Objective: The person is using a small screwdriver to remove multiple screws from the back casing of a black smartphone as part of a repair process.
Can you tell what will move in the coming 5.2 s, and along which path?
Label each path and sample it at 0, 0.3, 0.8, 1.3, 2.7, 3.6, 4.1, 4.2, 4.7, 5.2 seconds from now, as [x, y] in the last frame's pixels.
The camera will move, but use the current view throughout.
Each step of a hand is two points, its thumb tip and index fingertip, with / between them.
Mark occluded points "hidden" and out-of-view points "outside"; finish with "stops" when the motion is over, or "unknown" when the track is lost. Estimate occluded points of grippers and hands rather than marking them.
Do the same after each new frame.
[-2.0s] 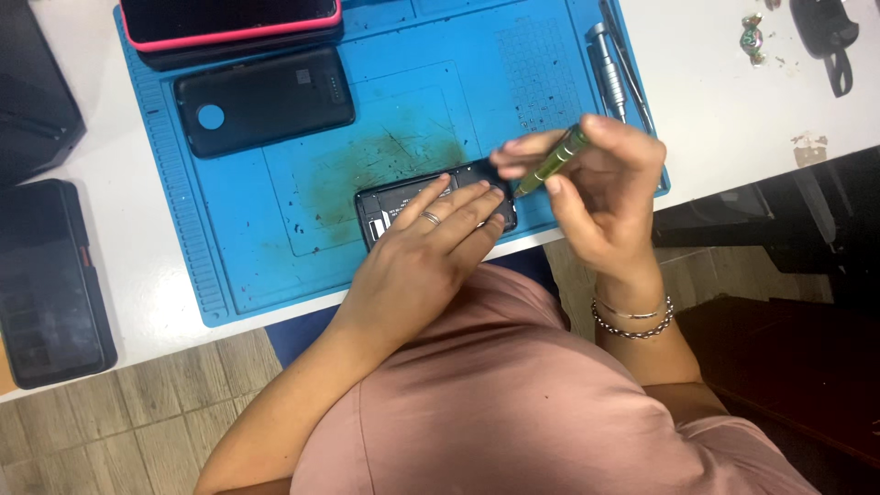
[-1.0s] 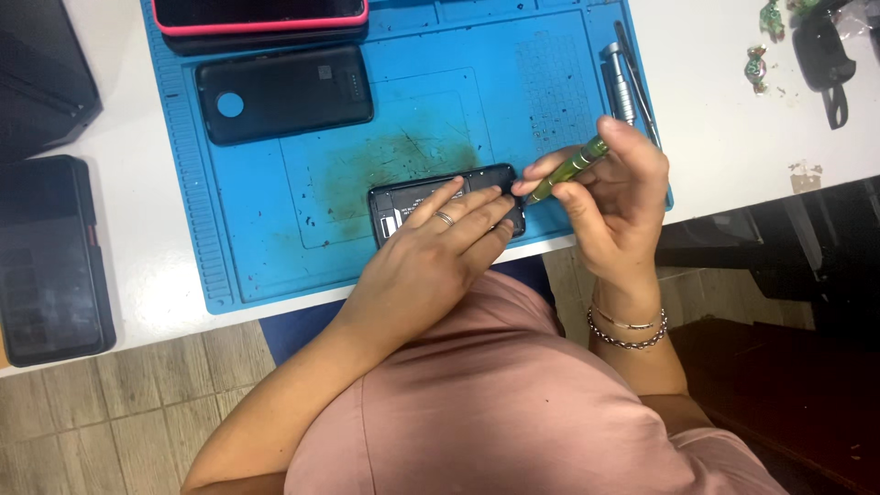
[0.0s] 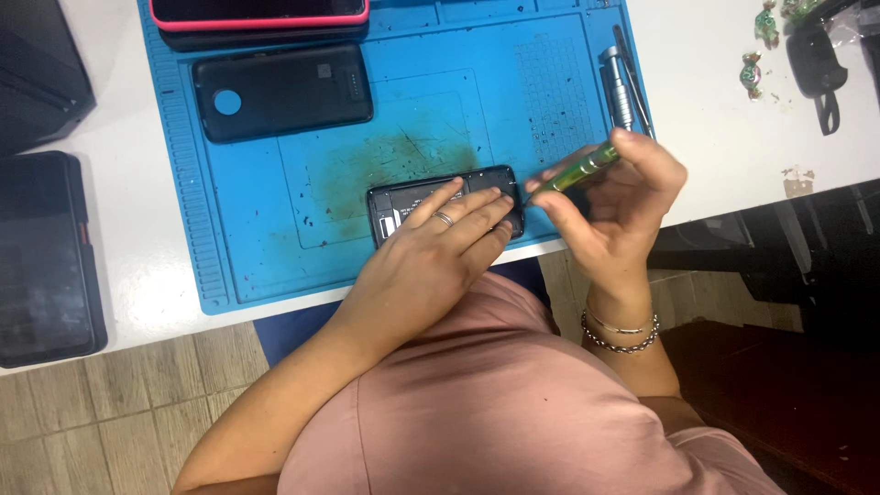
green precision screwdriver: [575, 170] [569, 170] [574, 170] [675, 145] [640, 160] [638, 160] [634, 161] [633, 162] [641, 160] [644, 164]
left hand: [491, 252]/[511, 228] [491, 249]/[512, 225] [489, 251]/[511, 226] [514, 280]/[517, 275] [497, 281]/[510, 273] [503, 284]/[508, 278] [503, 285]/[508, 280] [503, 285]/[508, 280] [457, 153]/[454, 157] [501, 164]/[509, 159]
right hand: [533, 194]/[616, 140] [540, 193]/[606, 142] [554, 189]/[611, 127] [665, 146]/[775, 102] [614, 163]/[730, 119] [617, 164]/[725, 115] [611, 164]/[720, 113] [610, 164]/[717, 115] [614, 166]/[718, 115] [616, 174]/[721, 123]

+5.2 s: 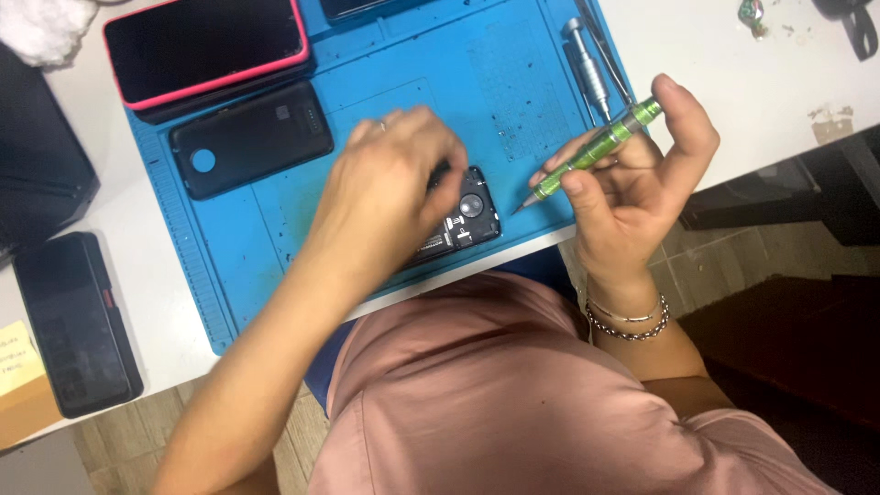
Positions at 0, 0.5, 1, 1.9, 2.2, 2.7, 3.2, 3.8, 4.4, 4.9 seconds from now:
left hand: [450, 177]/[454, 171] [498, 224]/[491, 238] [496, 221]/[492, 239] [487, 236]/[496, 232] [485, 236]/[494, 234] [502, 239]/[501, 239] [488, 232]/[489, 237] [495, 240]/[498, 237] [473, 226]/[479, 224] [466, 232]/[476, 232]

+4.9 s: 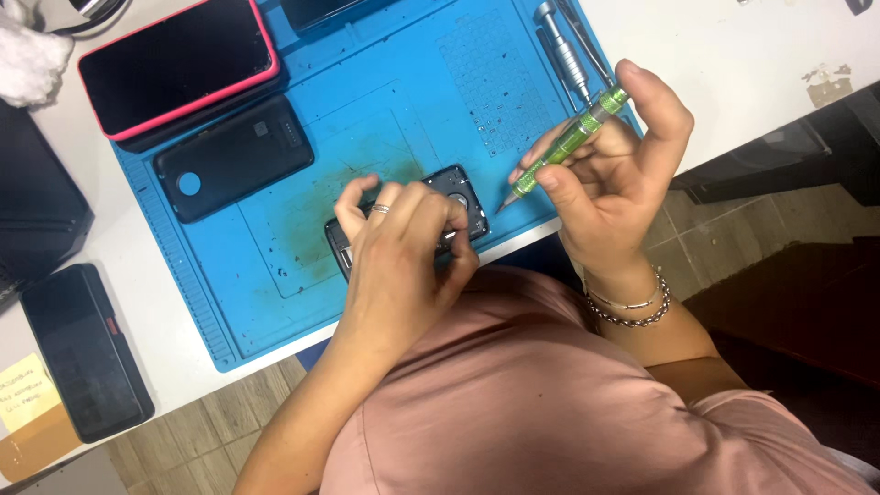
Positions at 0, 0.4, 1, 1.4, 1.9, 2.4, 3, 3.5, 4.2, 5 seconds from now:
green precision screwdriver: [567, 144] [566, 146] [566, 149] [564, 147] [563, 146] [566, 147] [516, 170] [509, 173] [508, 179] [498, 195]
left hand: [450, 234]/[458, 234] [473, 225]/[483, 235] [474, 231]/[475, 242] [478, 237]/[484, 232] [476, 243]/[481, 236] [476, 240]/[482, 235] [461, 245]/[470, 232] stops
right hand: [540, 171]/[628, 77] [540, 166]/[625, 80] [543, 169]/[626, 80] [538, 168]/[627, 76] [538, 167]/[627, 78] [539, 164]/[625, 81] [500, 195]/[540, 118] [495, 200]/[537, 122] [487, 212]/[532, 140] [503, 207]/[522, 161]

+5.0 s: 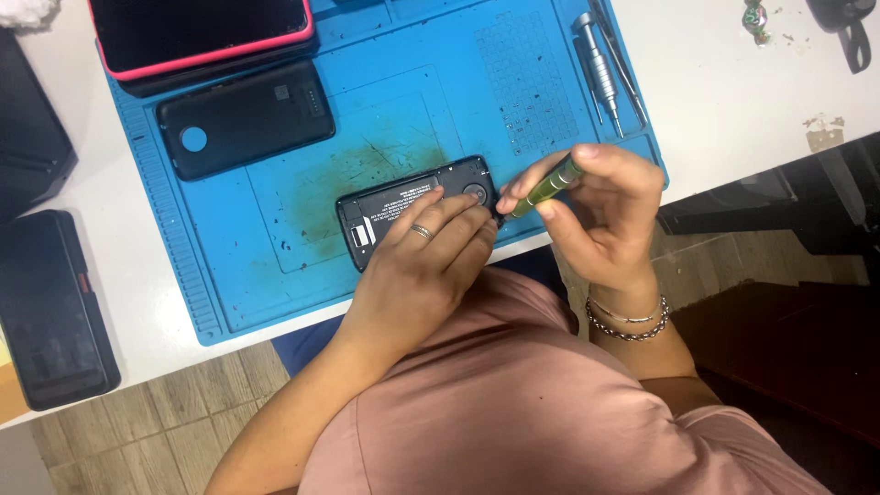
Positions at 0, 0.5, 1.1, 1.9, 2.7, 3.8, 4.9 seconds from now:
green precision screwdriver: [545, 190] [547, 195] [548, 191] [542, 197] [639, 152] [556, 64] [554, 78]
left hand: [480, 240]/[493, 227] [481, 239]/[493, 230] [480, 238]/[493, 226] [478, 236]/[491, 229] [479, 241]/[493, 231] [481, 286]/[476, 296] [481, 301]/[492, 300]
right hand: [542, 203]/[581, 157] [550, 205]/[584, 168] [549, 203]/[590, 157] [540, 212]/[574, 166] [625, 163]/[743, 94] [555, 81]/[579, 74] [614, 62]/[639, 34]

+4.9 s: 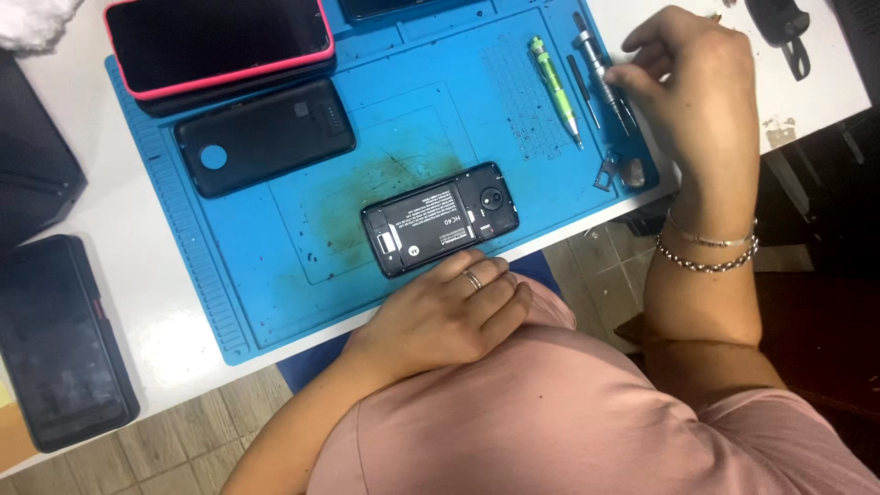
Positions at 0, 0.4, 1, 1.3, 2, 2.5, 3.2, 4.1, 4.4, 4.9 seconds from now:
silver precision screwdriver: [602, 76] [602, 76] [638, 36] [555, 160] [383, 105] [494, 105] [602, 141] [581, 192] [577, 192] [572, 194]
left hand: [512, 293]/[523, 291] [509, 290]/[521, 289] [521, 289]/[527, 288] [524, 285]/[527, 283] [532, 287]/[533, 281] [521, 290]/[526, 285] [527, 286]/[535, 278] [513, 263]/[522, 256] stops
right hand: [605, 74]/[627, 49] [627, 79]/[620, 23] [636, 71]/[652, 10] [587, 151]/[594, 104] [440, 107]/[389, 75] [486, 119]/[483, 92] [585, 152]/[618, 104] [554, 214]/[631, 162] [550, 214]/[624, 162] [547, 224]/[621, 167]

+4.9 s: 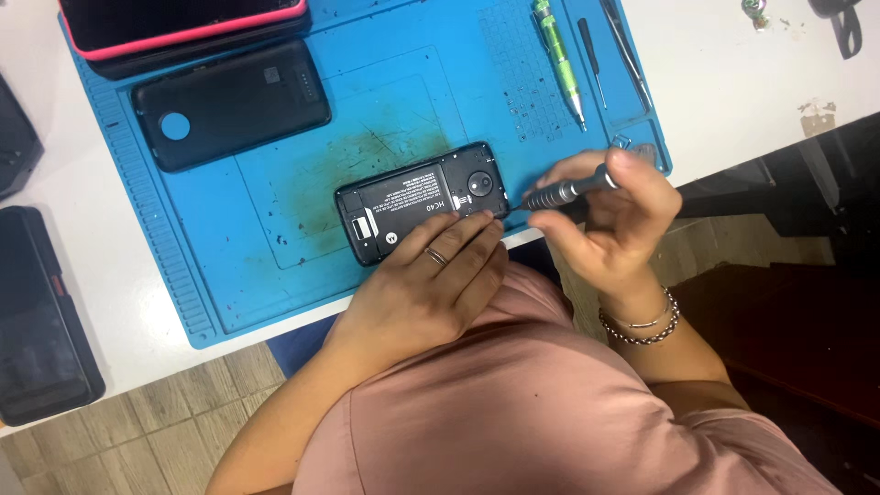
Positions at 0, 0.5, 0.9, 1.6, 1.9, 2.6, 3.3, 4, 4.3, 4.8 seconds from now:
silver precision screwdriver: [561, 193] [554, 198] [556, 202] [553, 202] [554, 203] [557, 206] [558, 197] [552, 208] [550, 206] [713, 122]
left hand: [492, 264]/[502, 254] [496, 266]/[502, 259] [494, 265]/[501, 258] [495, 266]/[501, 258] [496, 268]/[500, 258] [492, 265]/[501, 258] [491, 265]/[500, 258] [493, 268]/[500, 257] [490, 269]/[502, 256] [500, 306]/[507, 303]
right hand: [535, 221]/[618, 164] [547, 210]/[604, 172] [546, 215]/[613, 175] [536, 216]/[608, 173] [540, 216]/[607, 177] [549, 214]/[611, 180] [552, 201]/[610, 163] [544, 217]/[600, 184] [548, 216]/[601, 175] [678, 127]/[834, 62]

